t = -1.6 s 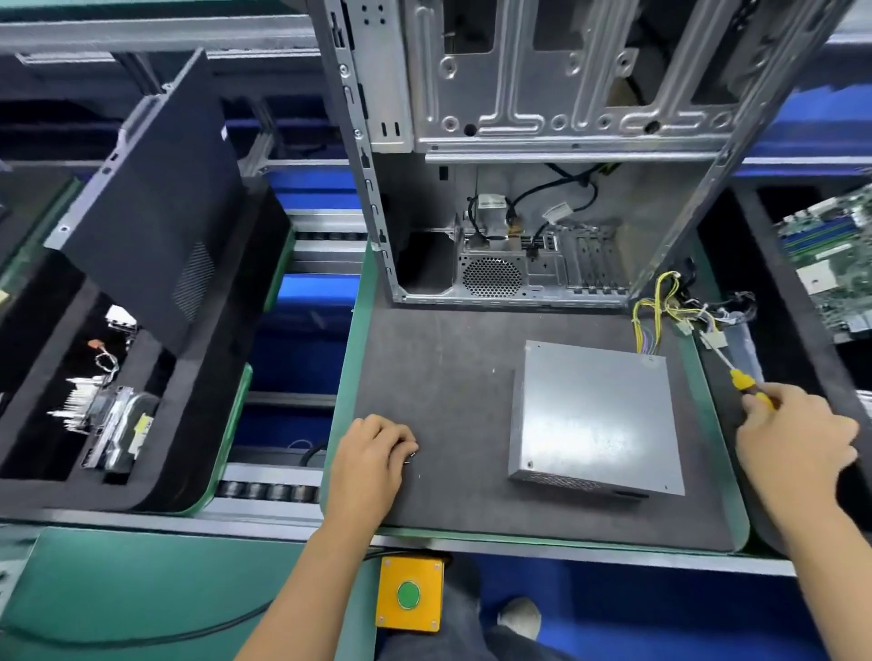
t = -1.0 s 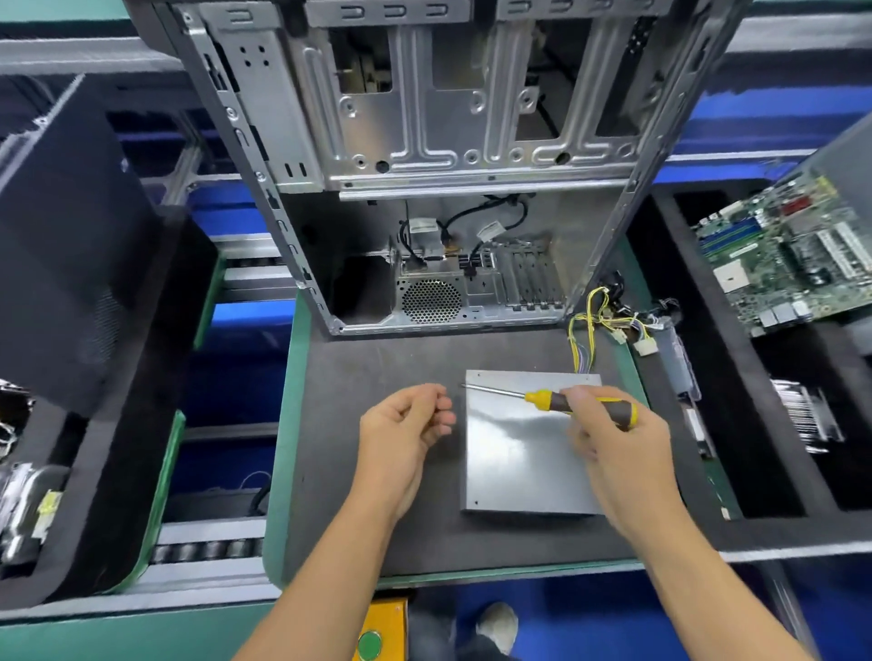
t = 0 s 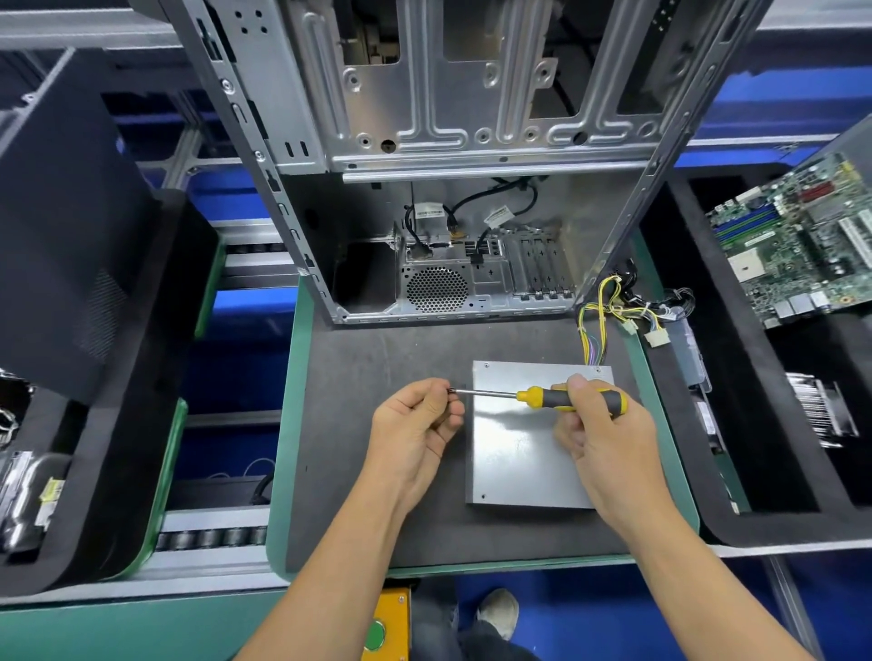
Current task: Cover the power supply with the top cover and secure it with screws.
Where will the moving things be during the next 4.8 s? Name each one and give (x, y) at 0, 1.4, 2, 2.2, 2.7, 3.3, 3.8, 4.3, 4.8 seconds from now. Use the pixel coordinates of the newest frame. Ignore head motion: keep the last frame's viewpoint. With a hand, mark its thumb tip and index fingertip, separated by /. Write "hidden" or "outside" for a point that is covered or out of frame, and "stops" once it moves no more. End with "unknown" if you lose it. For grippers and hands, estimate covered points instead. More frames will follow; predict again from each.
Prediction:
yellow and black screwdriver: (540, 397) (548, 376) (567, 361) (571, 342) (562, 335) (525, 326) (514, 322) (501, 320) (503, 331)
small silver screw: (451, 391) (461, 397) (475, 395) (486, 368) (486, 365) hidden hidden (487, 362) (475, 365)
left hand: (444, 388)/(452, 387) (466, 407)/(452, 376) (493, 429)/(472, 361) (485, 389)/(466, 340) (487, 384)/(489, 353) (485, 381)/(489, 356) (485, 368)/(488, 358) (489, 368)/(491, 360) (506, 398)/(489, 361)
right hand: (575, 378)/(550, 407) (528, 363)/(532, 374) (524, 360)/(554, 355) (533, 337)/(558, 337) (523, 334)/(550, 332) (494, 335)/(512, 328) (477, 342)/(513, 320) (494, 306)/(492, 289) (485, 307)/(523, 291)

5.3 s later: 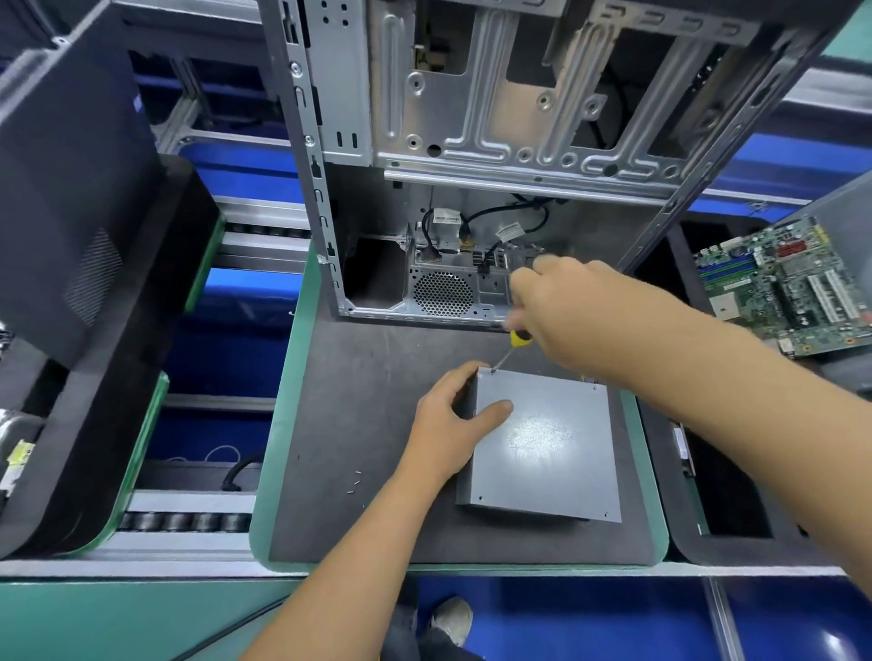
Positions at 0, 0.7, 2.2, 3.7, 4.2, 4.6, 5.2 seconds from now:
yellow and black screwdriver: (520, 337) (516, 343) (536, 332) (584, 430) (556, 476) (544, 488) (536, 488)
left hand: (508, 403)/(496, 369) (345, 428)/(353, 424) (400, 412)/(415, 408) (488, 473)/(489, 436) (491, 499)/(497, 470) (491, 496)/(498, 474) (485, 500)/(486, 466)
right hand: (533, 320)/(524, 313) (511, 319)/(518, 315) (501, 332)/(517, 335) (554, 407)/(556, 428) (516, 473)/(533, 478) (493, 486)/(521, 484) (493, 499)/(530, 469)

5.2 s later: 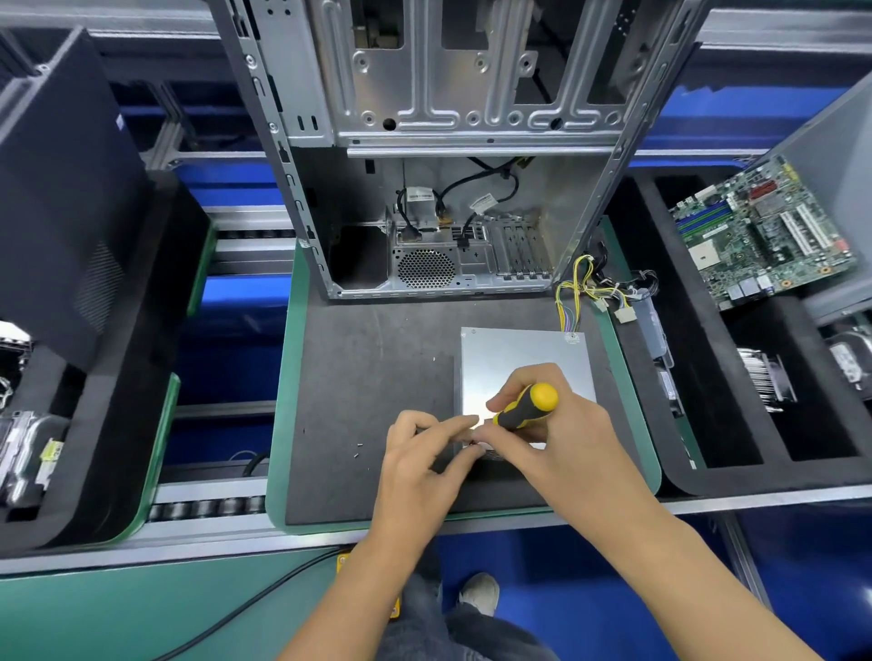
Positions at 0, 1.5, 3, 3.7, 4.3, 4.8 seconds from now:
yellow and black screwdriver: (510, 416) (505, 418) (499, 410) (535, 405) (541, 406) (520, 415)
left hand: (476, 446)/(473, 414) (342, 461)/(346, 446) (478, 447)/(461, 410) (475, 448)/(457, 407) (476, 443)/(473, 428) (477, 444)/(474, 432)
right hand: (472, 431)/(502, 399) (534, 414)/(510, 408) (503, 408)/(516, 396) (545, 407)/(532, 401) (543, 391)/(545, 398) (505, 389)/(542, 417)

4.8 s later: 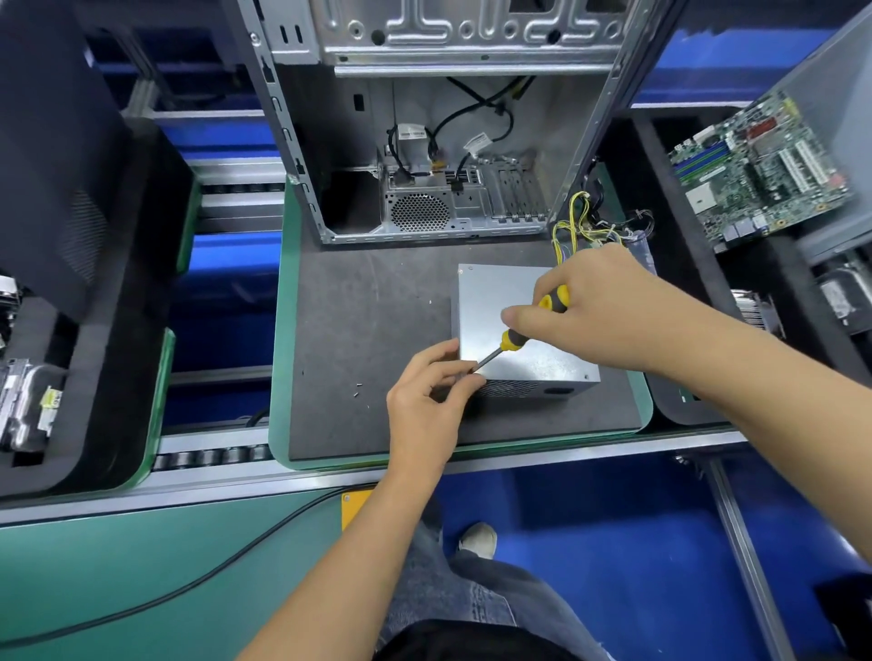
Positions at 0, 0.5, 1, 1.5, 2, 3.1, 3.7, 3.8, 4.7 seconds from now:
yellow and black screwdriver: (518, 337) (514, 342) (504, 332) (504, 338) (502, 334) (513, 342) (515, 342) (515, 343) (494, 348)
right hand: (503, 310)/(540, 338) (500, 324)/(530, 330) (494, 339)/(505, 321) (490, 325)/(486, 307) (475, 346)/(491, 316) (516, 338)/(512, 334) (514, 337)/(516, 333) (514, 338)/(518, 335) (463, 318)/(482, 299)

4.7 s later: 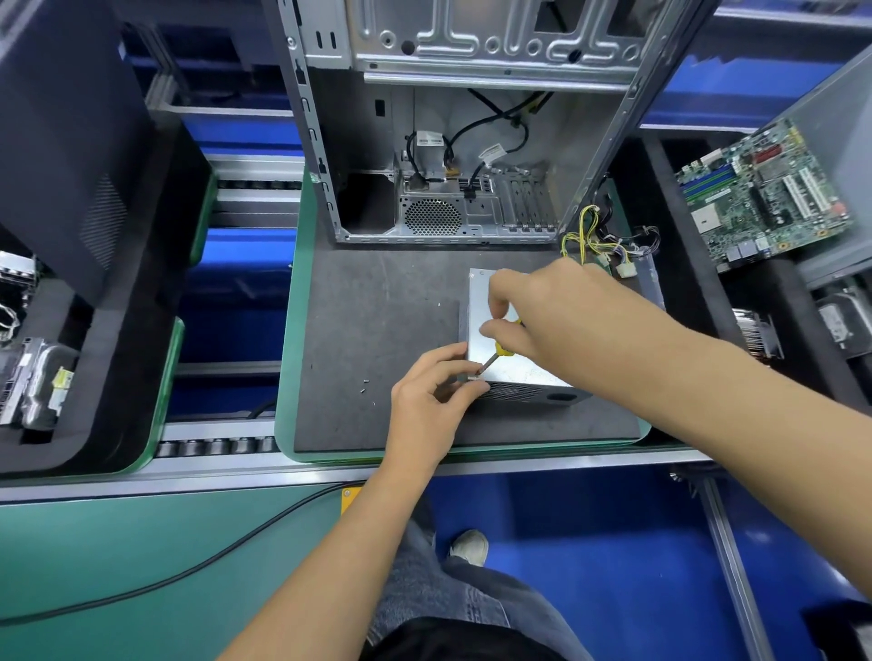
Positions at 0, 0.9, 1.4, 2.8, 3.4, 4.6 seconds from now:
right hand: (477, 319)/(495, 301) (485, 365)/(495, 335) (499, 333)/(489, 317) (493, 360)/(497, 327) (488, 347)/(500, 325) (509, 340)/(529, 344)

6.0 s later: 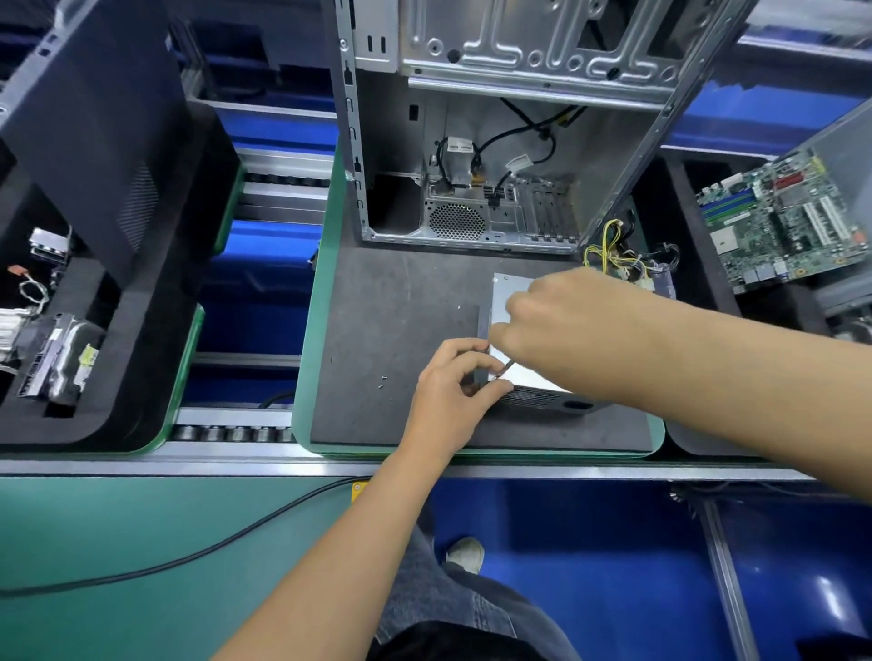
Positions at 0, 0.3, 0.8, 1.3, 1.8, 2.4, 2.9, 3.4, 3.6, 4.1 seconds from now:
yellow and black screwdriver: (512, 361) (533, 353) (547, 361) (567, 353) (552, 357) (597, 341) (587, 351) (606, 354) (616, 345) (640, 307)
small silver screw: hidden hidden (378, 385) (403, 360) (433, 332) (484, 323) (532, 314) (534, 333) (546, 318) (578, 300)
left hand: (507, 384)/(503, 369) (507, 385)/(499, 362) (360, 381)/(362, 372) (376, 368)/(379, 366) (422, 339)/(433, 327) (507, 318)/(503, 315) (525, 315)/(519, 312) (525, 342)/(525, 325) (537, 324)/(531, 293) (571, 310)/(576, 283)
right hand: (535, 342)/(529, 349) (531, 353)/(539, 333) (541, 369)/(560, 355) (532, 360)/(578, 357) (544, 341)/(586, 358) (609, 330)/(588, 363) (597, 334)/(583, 380) (607, 336)/(597, 368) (618, 333)/(610, 341) (651, 293)/(633, 298)

